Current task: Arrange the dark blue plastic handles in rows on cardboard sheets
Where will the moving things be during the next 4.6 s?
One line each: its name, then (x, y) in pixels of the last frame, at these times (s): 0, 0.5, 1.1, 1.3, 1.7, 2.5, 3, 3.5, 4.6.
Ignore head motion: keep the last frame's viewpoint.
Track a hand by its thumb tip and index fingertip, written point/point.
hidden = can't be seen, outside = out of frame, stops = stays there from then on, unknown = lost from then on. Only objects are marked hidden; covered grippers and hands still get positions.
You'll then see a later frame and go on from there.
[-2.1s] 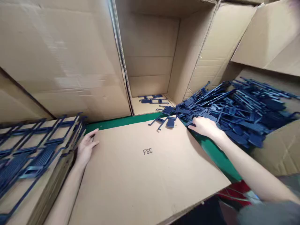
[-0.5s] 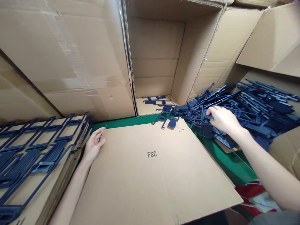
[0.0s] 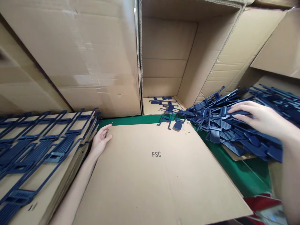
dark blue plastic handle: (220, 114) (186, 115) (182, 115) (181, 115) (180, 115) (125, 155) (127, 145) (127, 149) (113, 150)
left hand: (114, 135)/(111, 126) (113, 135)/(112, 127) (113, 136)/(112, 128) (113, 136)/(113, 128) (113, 136)/(113, 128) (112, 137)/(113, 129) (105, 132)/(112, 130) (111, 134)/(112, 129) (109, 140)/(110, 128)
right hand: (234, 115)/(229, 113) (201, 118)/(195, 119) (197, 114)/(193, 113) (190, 114)/(186, 115) (190, 111)/(186, 111) (126, 161)/(126, 156) (129, 139)/(127, 137) (126, 156)/(125, 155) (159, 118)/(153, 117)

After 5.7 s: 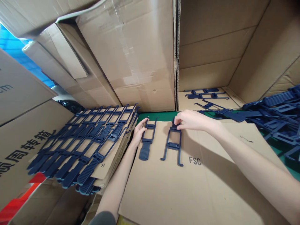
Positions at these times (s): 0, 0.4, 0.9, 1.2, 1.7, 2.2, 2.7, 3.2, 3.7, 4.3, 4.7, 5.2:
dark blue plastic handle: (174, 137) (177, 136) (179, 122) (180, 141) (177, 143) (152, 190) (141, 185) (139, 180) (139, 181) (140, 181) (138, 179) (138, 178)
left hand: (146, 129)/(148, 118) (146, 129)/(149, 120) (146, 129)/(149, 120) (147, 128)/(149, 120) (147, 129)/(150, 122) (149, 129)/(152, 123) stops
right hand: (178, 127)/(177, 126) (177, 129)/(166, 132) (177, 120)/(175, 118) (172, 136)/(167, 135) (172, 132)/(168, 133) (152, 176)/(152, 170) (145, 179)/(143, 170) (148, 170)/(142, 165) (150, 170)/(143, 166) (150, 169)/(143, 166) (151, 166)/(142, 165) (150, 165)/(142, 163)

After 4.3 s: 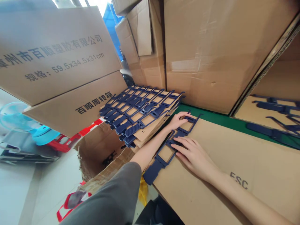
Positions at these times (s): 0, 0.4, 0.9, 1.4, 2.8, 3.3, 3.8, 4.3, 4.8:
dark blue plastic handle: (288, 127) (288, 127) (288, 127) (288, 127) outside (257, 136) (236, 137) (213, 140) (204, 135)
right hand: (178, 153)/(172, 146) (180, 151)/(171, 145) (179, 149)/(172, 144) (179, 149)/(171, 144) outside (242, 127)/(235, 121) (231, 127)/(235, 129) (216, 134)/(218, 125) (209, 131)/(213, 125)

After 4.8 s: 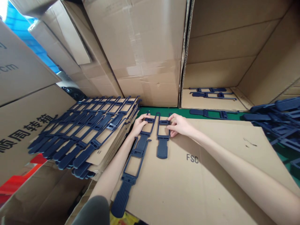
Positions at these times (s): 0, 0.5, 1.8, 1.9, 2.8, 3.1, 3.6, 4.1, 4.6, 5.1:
dark blue plastic handle: (211, 114) hidden (199, 92) (188, 109) (175, 151) (182, 137) (187, 135) (183, 135) (163, 175) (156, 186)

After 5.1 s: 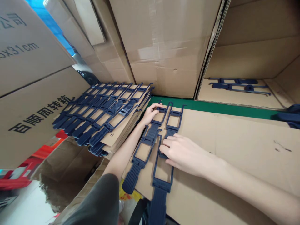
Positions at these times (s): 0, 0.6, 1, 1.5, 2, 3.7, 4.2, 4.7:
dark blue plastic handle: (163, 172) (159, 165) (160, 165) (161, 166) (161, 169) (157, 162) stops
right hand: (168, 155)/(166, 155) (166, 150)/(165, 149) (178, 143)/(180, 149) (181, 135)/(180, 140) (180, 138)/(179, 140) (283, 103)/(293, 105) outside unknown

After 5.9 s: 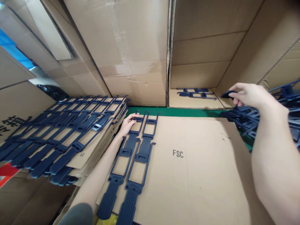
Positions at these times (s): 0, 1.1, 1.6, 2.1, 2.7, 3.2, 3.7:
dark blue plastic handle: (237, 96) (179, 110) (177, 149) (175, 147) (174, 140) (169, 146) (183, 135)
right hand: (230, 95)/(229, 94) (182, 107)/(183, 102) (185, 131)/(184, 127) (173, 137)/(169, 133) (175, 119)/(172, 113) (155, 145)/(160, 131) (177, 121)/(176, 113)

